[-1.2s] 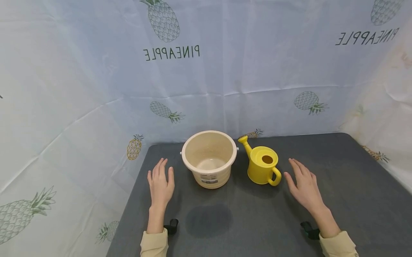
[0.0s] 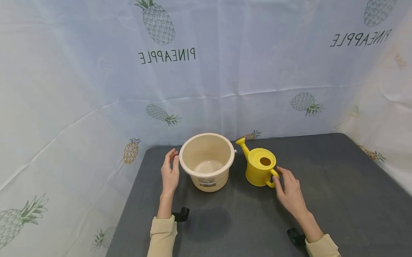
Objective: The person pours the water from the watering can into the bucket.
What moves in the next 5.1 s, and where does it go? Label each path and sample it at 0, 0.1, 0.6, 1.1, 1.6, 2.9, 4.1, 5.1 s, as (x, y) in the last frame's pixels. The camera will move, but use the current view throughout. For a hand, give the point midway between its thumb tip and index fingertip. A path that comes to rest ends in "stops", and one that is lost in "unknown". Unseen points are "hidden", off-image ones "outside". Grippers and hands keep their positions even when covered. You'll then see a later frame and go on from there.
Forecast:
yellow watering can: (260, 167) (260, 167) (260, 167) (260, 167) (260, 168) (261, 167) (262, 167) (271, 159)
right hand: (277, 175) (277, 175) (275, 176) (274, 175) (273, 175) (276, 173) (279, 168) (292, 159)

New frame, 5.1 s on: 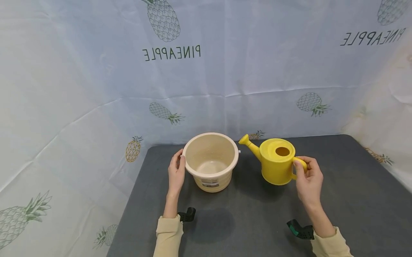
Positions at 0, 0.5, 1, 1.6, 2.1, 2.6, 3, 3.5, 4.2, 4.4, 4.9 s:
yellow watering can: (277, 161) (273, 161) (270, 159) (267, 158) (266, 158) stops
right hand: (300, 162) (296, 159) (292, 156) (287, 153) (284, 151) (283, 149) stops

